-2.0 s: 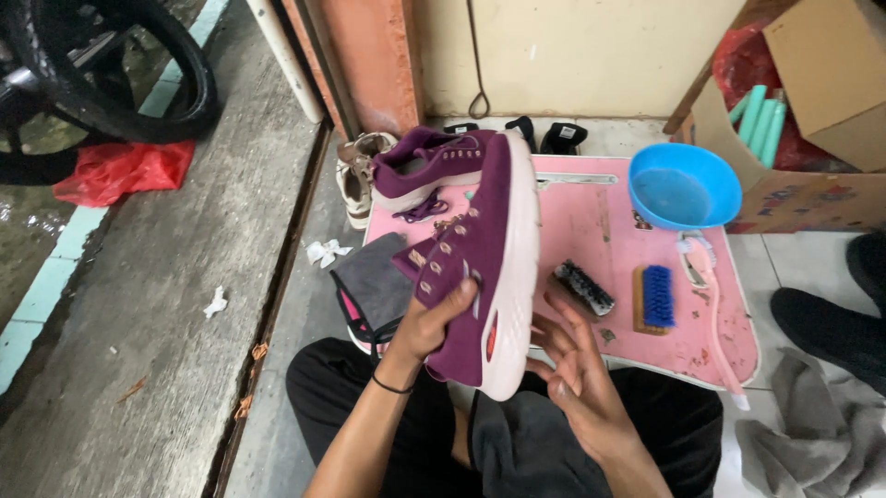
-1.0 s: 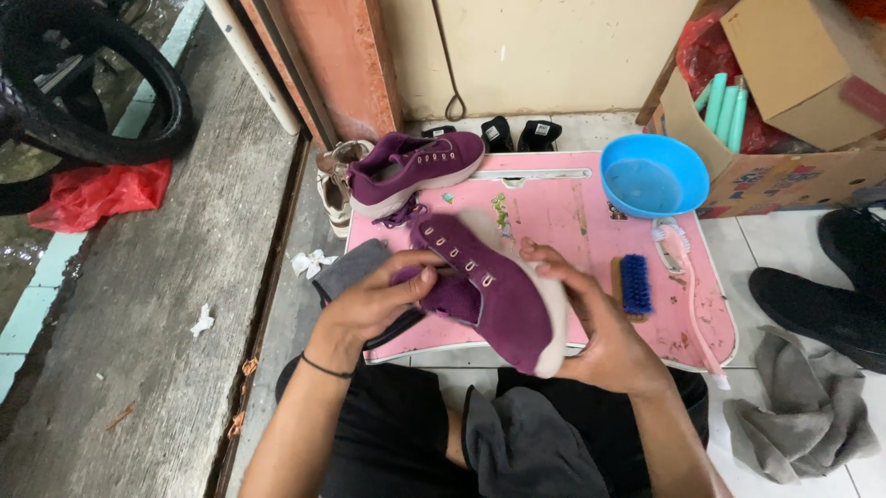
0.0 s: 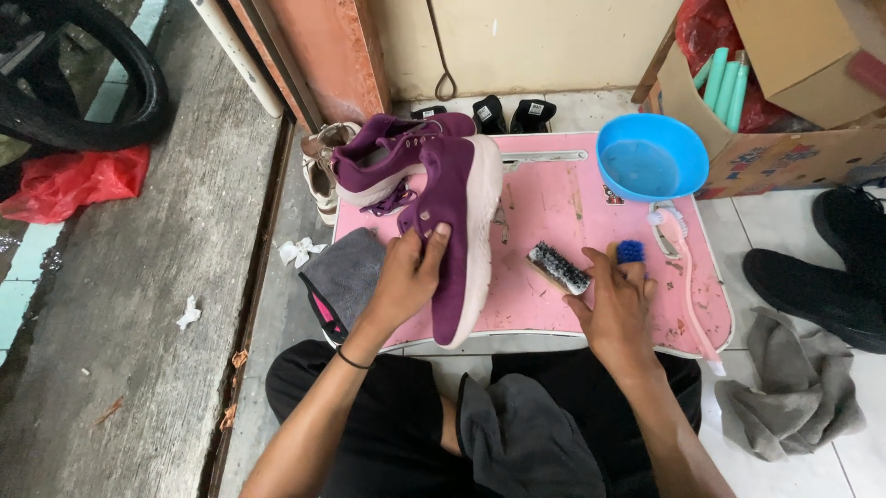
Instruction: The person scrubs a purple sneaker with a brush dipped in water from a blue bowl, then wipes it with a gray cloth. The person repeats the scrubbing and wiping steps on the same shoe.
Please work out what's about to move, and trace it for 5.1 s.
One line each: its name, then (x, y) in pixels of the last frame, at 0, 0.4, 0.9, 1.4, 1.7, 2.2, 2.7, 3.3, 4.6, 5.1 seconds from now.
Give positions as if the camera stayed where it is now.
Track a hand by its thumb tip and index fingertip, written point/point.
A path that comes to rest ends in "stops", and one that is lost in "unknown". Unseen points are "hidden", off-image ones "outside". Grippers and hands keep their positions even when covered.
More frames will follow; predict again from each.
purple sneaker: (457, 235) (465, 281) (470, 287) (424, 215) (478, 159) (491, 171) (509, 223) (444, 325) (452, 312) (455, 306)
wooden brush with black bristles: (558, 270) (604, 258) (555, 244) (719, 173) (732, 166) (749, 170) (660, 171) (633, 177) (607, 204) (508, 308)
left hand: (441, 230)/(447, 252) (464, 256)/(453, 282) (480, 249)/(469, 277) (388, 188)/(400, 189) (440, 128)/(454, 125) (455, 140)/(470, 133) (483, 183)/(490, 197) (417, 315)/(417, 335) (428, 294)/(424, 318) (452, 278)/(454, 310)
right hand: (568, 302)/(585, 251) (605, 262)/(643, 210) (563, 255)/(552, 221) (779, 149)/(726, 137) (797, 148)/(741, 135) (785, 160)/(775, 155) (636, 191)/(645, 162) (610, 193)/(623, 174) (635, 197)/(610, 177) (491, 356)/(486, 327)

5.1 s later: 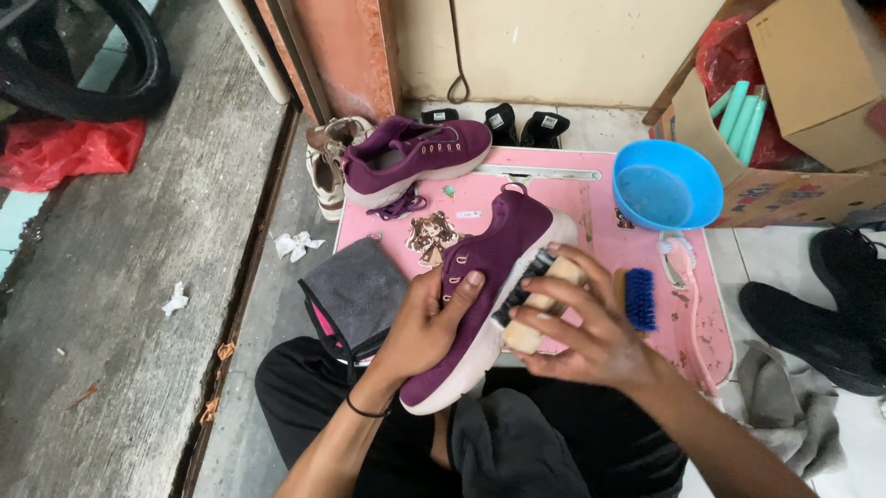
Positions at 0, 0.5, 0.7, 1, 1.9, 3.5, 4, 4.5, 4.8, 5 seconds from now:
purple sneaker: (487, 293) (490, 291) (493, 295) (486, 303) (494, 331) (502, 325) (506, 323) (509, 306) (509, 303) (505, 314)
wooden brush with black bristles: (537, 300) (581, 257) (546, 306) (548, 304) (577, 319) (608, 286) (579, 313) (611, 264) (628, 241) (596, 286)
left hand: (487, 265)/(486, 297) (487, 280)/(477, 311) (487, 289)/(471, 323) (484, 299)/(462, 329) (496, 335)/(481, 350) (495, 330)/(473, 350) (495, 319)/(499, 323) (495, 305)/(489, 321) stops
right hand: (514, 347)/(513, 318) (523, 312)/(531, 279) (526, 331)/(528, 299) (514, 349)/(514, 324) (543, 359)/(541, 328) (559, 324)/(567, 294) (573, 324)/(570, 327) (558, 337)/(564, 285) (580, 323)/(605, 271) (551, 356)/(545, 309)

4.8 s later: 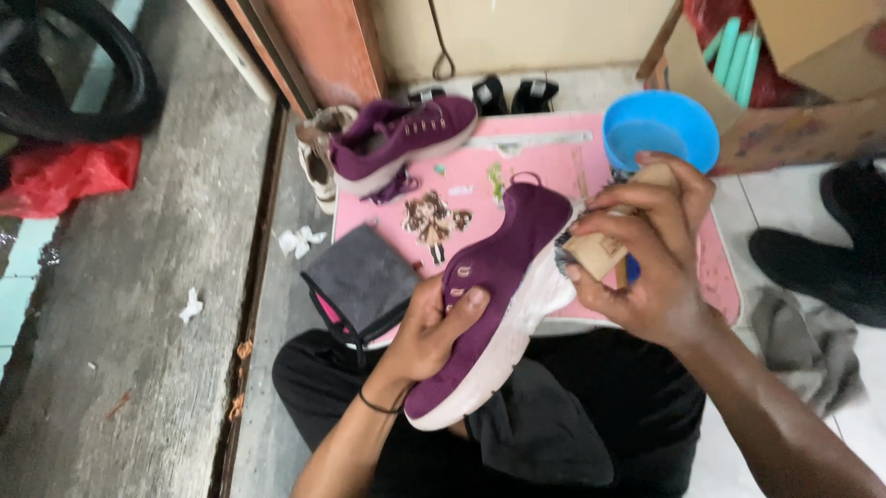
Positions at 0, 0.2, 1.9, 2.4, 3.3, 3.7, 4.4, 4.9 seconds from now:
purple sneaker: (496, 297) (492, 308) (491, 297) (493, 300) (492, 316) (492, 311) stops
wooden brush with black bristles: (616, 221) (585, 271) (593, 247) (613, 212) (577, 279) (575, 298) (608, 215) (555, 304)
left hand: (482, 301)/(478, 318) (479, 299)/(472, 317) (476, 278)/(462, 306) (474, 285)/(473, 303) (487, 299)/(477, 319) (480, 294)/(475, 313) (481, 283)/(476, 303) (486, 292)/(476, 313)
right hand: (574, 309)/(595, 254) (546, 346)/(535, 298) (541, 288)/(547, 266) (559, 294)/(563, 257) (539, 321)/(543, 282) (531, 326)/(532, 312) (553, 277)/(551, 243) (529, 326)/(525, 308)

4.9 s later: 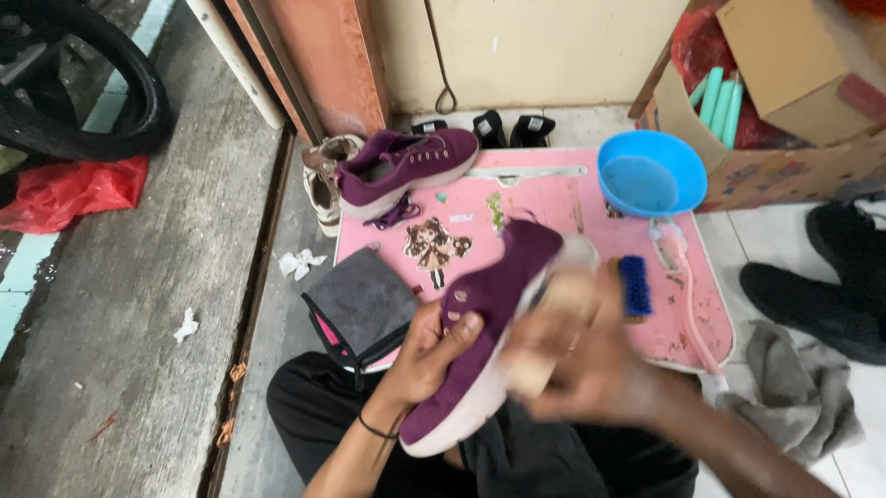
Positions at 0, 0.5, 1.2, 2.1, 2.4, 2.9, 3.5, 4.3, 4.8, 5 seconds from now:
purple sneaker: (485, 332) (494, 330) (505, 319) (493, 280) (488, 277) (490, 280) (493, 282) (498, 278) (502, 270) (499, 267)
wooden brush with black bristles: (548, 332) (607, 268) (628, 235) (528, 336) (546, 290) (520, 346) (550, 290) (525, 357) (495, 395) (541, 314)
left hand: (479, 318)/(469, 339) (480, 320)/(474, 338) (486, 340)/(464, 361) (466, 291)/(452, 315) (468, 285)/(460, 310) (471, 278)/(466, 303) (486, 279)/(493, 292) (476, 262)/(482, 279) (478, 261)/(484, 277) (483, 258)/(496, 264)
right hand: (522, 354)/(518, 336) (552, 308)/(557, 292) (591, 289)/(585, 254) (480, 395)/(483, 370) (496, 342)/(500, 324) (487, 392)/(482, 370) (503, 343)/(503, 318) (496, 399)/(490, 367) (471, 439)/(461, 413) (492, 375)/(488, 341)

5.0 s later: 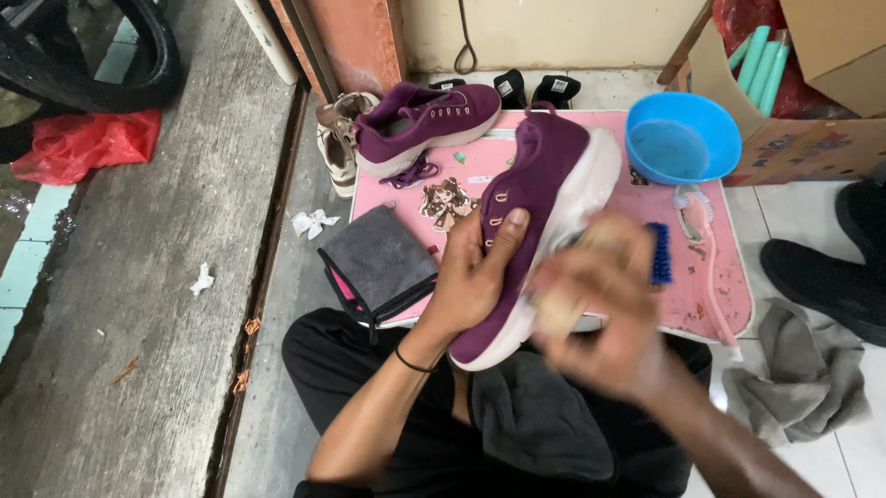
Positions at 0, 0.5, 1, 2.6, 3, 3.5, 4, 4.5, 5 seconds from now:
wooden brush with black bristles: (577, 279) (520, 363) (596, 270) (573, 312) (530, 374) (548, 349) (597, 264) (539, 357) (543, 357)
left hand: (522, 220)/(534, 227) (525, 218)/(516, 248) (526, 206)/(530, 239) (528, 214)/(512, 248) (529, 215)/(513, 248) (528, 211)/(525, 236) (528, 210)/(536, 228) stops
right hand: (524, 338)/(520, 304) (494, 402)/(483, 371) (546, 327)/(546, 285) (529, 368)/(530, 316) (568, 359)/(539, 330) (551, 360)/(525, 319) (545, 323)/(539, 279) (515, 393)/(506, 348) (548, 390)/(508, 369)

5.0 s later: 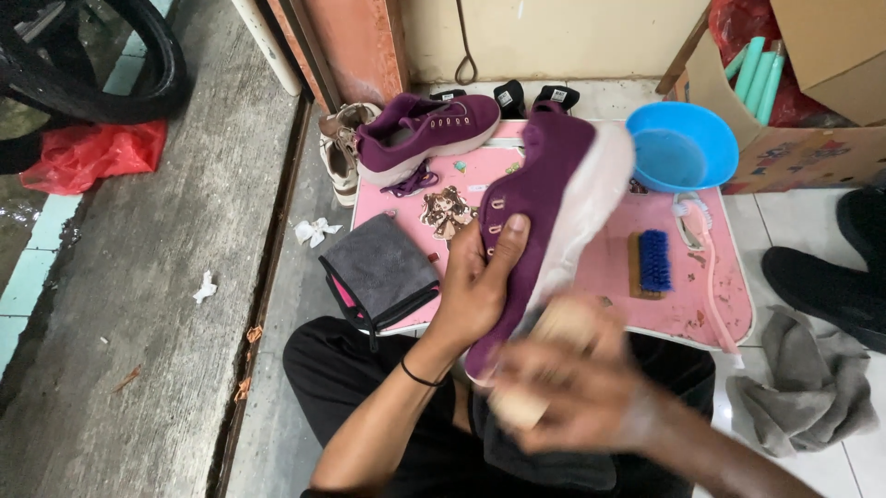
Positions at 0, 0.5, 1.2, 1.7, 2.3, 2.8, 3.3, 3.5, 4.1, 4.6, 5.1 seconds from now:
purple sneaker: (545, 235) (542, 246) (546, 255) (542, 256) (533, 271) (525, 272) (528, 285) (528, 282) (535, 291) (537, 303) (537, 290)
wooden brush with black bristles: (540, 362) (604, 263) (634, 249) (623, 250) (644, 234) (599, 280) (665, 209) (663, 210) (685, 185) (612, 298) (678, 225)
left hand: (520, 219)/(526, 239) (521, 224)/(518, 253) (534, 235)/(536, 259) (529, 237)/(524, 263) (515, 233)/(515, 260) (506, 232)/(498, 255) (517, 251)/(509, 271) (520, 267)/(514, 287) (526, 283)/(515, 303) (529, 287)/(515, 309) (528, 287)/(501, 313)
right hand: (544, 396)/(505, 375) (551, 328)/(547, 285) (575, 297)/(568, 266) (571, 289)/(572, 264) (584, 286)/(573, 268) (578, 318)/(564, 288) (597, 254)/(588, 238) (626, 249)/(622, 254) (618, 266)/(614, 224) (576, 321)/(591, 298) (608, 272)/(605, 259)

